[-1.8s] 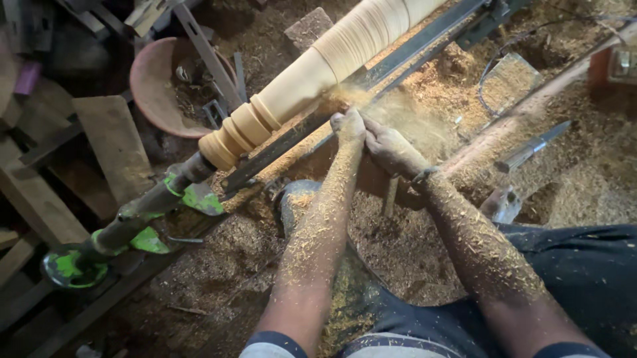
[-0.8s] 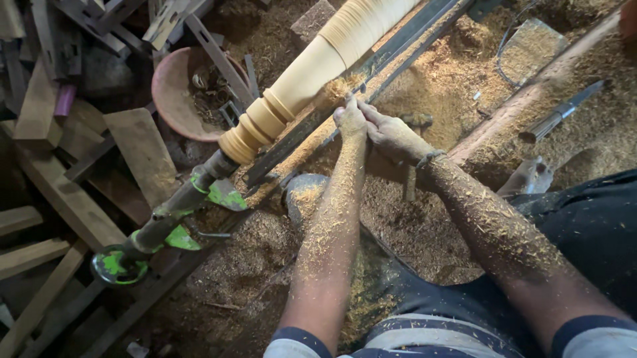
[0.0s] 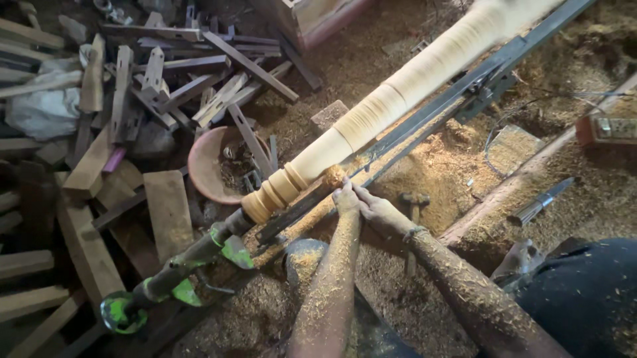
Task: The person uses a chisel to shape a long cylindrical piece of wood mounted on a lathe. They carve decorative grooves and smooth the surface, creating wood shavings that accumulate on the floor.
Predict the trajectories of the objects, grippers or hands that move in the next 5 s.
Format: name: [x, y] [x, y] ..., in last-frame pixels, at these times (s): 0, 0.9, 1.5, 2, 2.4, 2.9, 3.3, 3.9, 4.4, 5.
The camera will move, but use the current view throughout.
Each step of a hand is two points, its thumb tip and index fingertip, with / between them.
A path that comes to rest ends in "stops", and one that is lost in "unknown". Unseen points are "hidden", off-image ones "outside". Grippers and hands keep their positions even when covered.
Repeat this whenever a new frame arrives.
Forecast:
flat steel woodturning chisel: [348, 186] [341, 180] [347, 179] [351, 180] [355, 176] [358, 176] [359, 173] [367, 170] [365, 168] [354, 188]
left hand: [345, 180]/[356, 189] [341, 173]/[353, 186] [349, 174]/[357, 181] [353, 175]/[359, 180] [355, 175]/[358, 175] [357, 174]/[361, 173] [358, 171]/[362, 172] [363, 167]/[368, 169] [363, 163]/[371, 168] [351, 172]/[368, 181]
right hand: [356, 203]/[354, 185] [349, 198]/[345, 180] [353, 197]/[349, 179] [358, 195]/[355, 178] [358, 190]/[355, 174] [362, 190]/[359, 173] [364, 188]/[360, 171] [371, 185]/[367, 168] [371, 181]/[366, 165] [374, 204]/[367, 180]

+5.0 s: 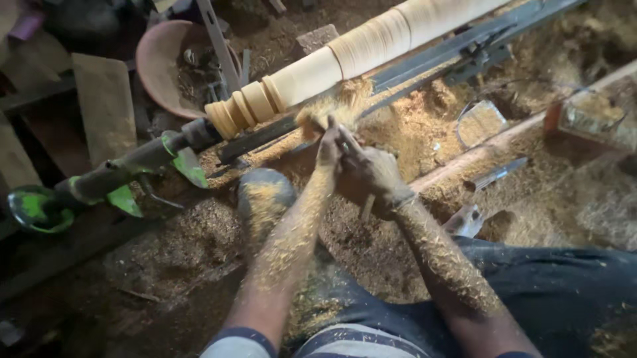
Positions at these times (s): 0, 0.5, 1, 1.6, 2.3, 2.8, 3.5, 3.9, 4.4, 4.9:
flat steel woodturning chisel: [337, 137] [357, 122] [312, 126] [312, 135] [321, 130] [314, 131] [307, 133] [304, 137] stops
left hand: [338, 119]/[353, 133] [291, 142]/[307, 154] [312, 126]/[323, 135] [329, 135]/[328, 140] [328, 134]/[333, 140] [320, 127]/[328, 138] [311, 132]/[318, 139] [307, 134]/[316, 141] [307, 130]/[315, 141] [305, 130]/[315, 143]
right hand: [355, 157]/[353, 132] [360, 151]/[359, 137] [322, 160]/[321, 137] [320, 155]/[314, 139] [333, 157]/[327, 142] [323, 153]/[321, 132] [313, 158]/[310, 132] [314, 163]/[307, 135] [308, 161]/[302, 129] [310, 163]/[306, 133]

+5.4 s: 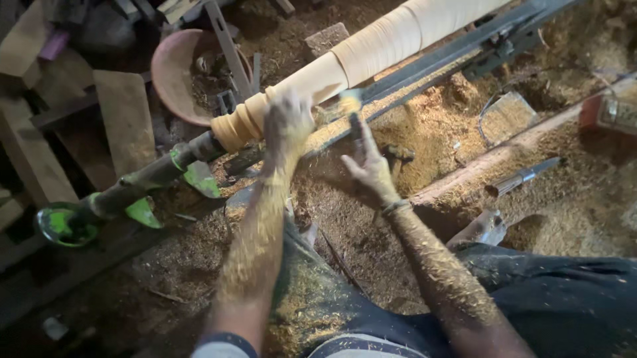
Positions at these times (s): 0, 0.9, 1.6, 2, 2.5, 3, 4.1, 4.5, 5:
flat steel woodturning chisel: [355, 124] [392, 142] [374, 149] [373, 154] [378, 158] [380, 152] [387, 144] stops
left hand: [307, 100]/[297, 100] [305, 78]/[292, 78] [396, 135]/[376, 137] [390, 143]/[376, 142] [387, 144]/[378, 140] [378, 139]/[393, 134] [367, 104]/[377, 111] [355, 117]/[373, 107] [359, 107]/[366, 115]
right hand: [347, 159]/[367, 123] [397, 168]/[405, 155] [371, 166]/[369, 156] [369, 171]/[375, 160] [374, 172]/[375, 168] [379, 171]/[382, 168] [379, 155]/[385, 161] [382, 156]/[386, 158] [387, 153]/[389, 154]

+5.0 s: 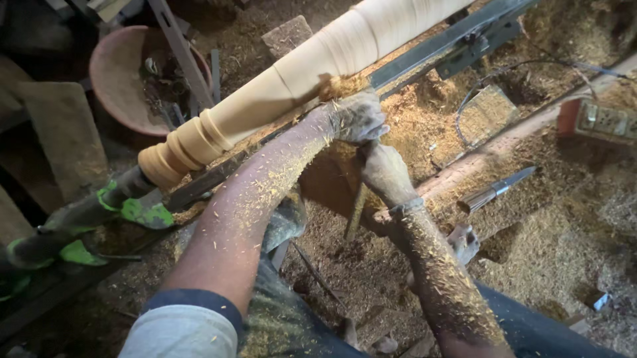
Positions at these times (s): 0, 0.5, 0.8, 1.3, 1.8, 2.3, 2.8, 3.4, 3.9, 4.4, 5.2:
flat steel woodturning chisel: [366, 143] [369, 142] [370, 141] [373, 141] [381, 138] [384, 133] [386, 133] [390, 129] [340, 161] [340, 157] [345, 152]
left hand: [330, 105]/[338, 114] [336, 105]/[354, 95] [343, 96]/[350, 94] [351, 90]/[356, 91] [346, 96]/[351, 96] [350, 91]/[349, 94] [355, 90]/[353, 88] [411, 111]/[396, 112] [354, 147]/[338, 143] [352, 140]/[344, 135] [364, 139]/[353, 129]
right hand: [363, 159]/[366, 158] [361, 158]/[368, 157] [364, 159]/[369, 157] [365, 155]/[373, 156] [372, 147]/[378, 149] [376, 145]/[381, 144] [379, 144]/[385, 146] [383, 141]/[388, 141] [335, 169]/[341, 150] [336, 166]/[343, 156] [334, 167]/[336, 161]

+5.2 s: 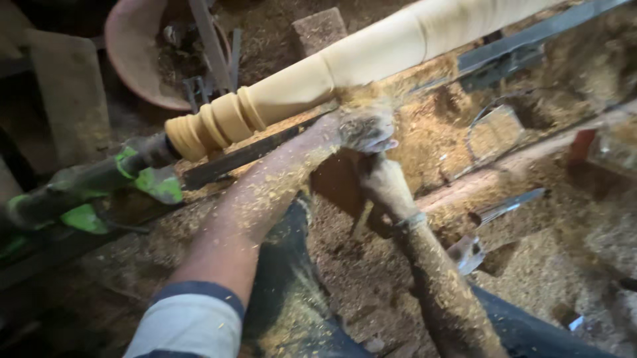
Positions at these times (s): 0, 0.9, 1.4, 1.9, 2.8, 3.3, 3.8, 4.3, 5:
flat steel woodturning chisel: [369, 153] [373, 152] [376, 152] [382, 150] [386, 141] [381, 117] [368, 105] [362, 108] [352, 106]
left hand: [390, 143]/[379, 132] [393, 143]/[383, 134] [397, 141]/[383, 132] [369, 99]/[392, 99] [414, 122]/[414, 109] [367, 126]/[370, 135] [364, 97]/[375, 110] [364, 102]/[371, 112] [361, 106]/[366, 114]
right hand: [357, 167]/[358, 161] [364, 160]/[376, 151] [368, 160]/[374, 160] [377, 160]/[380, 155] [379, 156]/[386, 149] [384, 148]/[393, 116] [372, 139]/[380, 105] [372, 140]/[374, 106] [363, 143]/[367, 108]

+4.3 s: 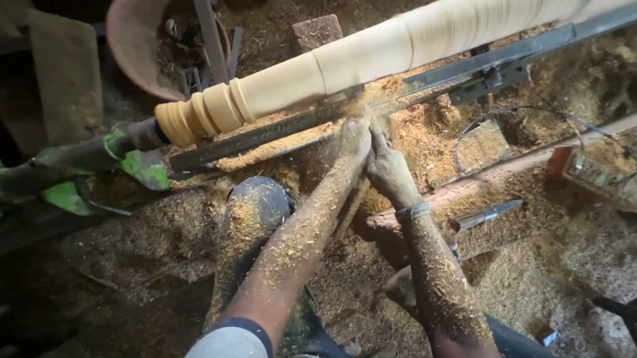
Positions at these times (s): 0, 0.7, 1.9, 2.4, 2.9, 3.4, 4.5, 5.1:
flat steel woodturning chisel: [365, 117] [356, 115] [347, 122] [344, 128] [338, 128] [333, 125] [354, 126] [361, 122]
left hand: [367, 113]/[372, 123] [363, 117]/[367, 125] [353, 120]/[357, 128] [347, 127]/[352, 138] [338, 126]/[347, 140] [340, 124]/[347, 140] [354, 126]/[357, 135] [358, 119]/[357, 127]
right hand: [372, 147]/[378, 115] [364, 150]/[371, 116] [360, 161]/[363, 133] [352, 164]/[357, 137] [342, 167]/[350, 135] [344, 165]/[349, 136] [362, 161]/[368, 133] [371, 144]/[365, 141]

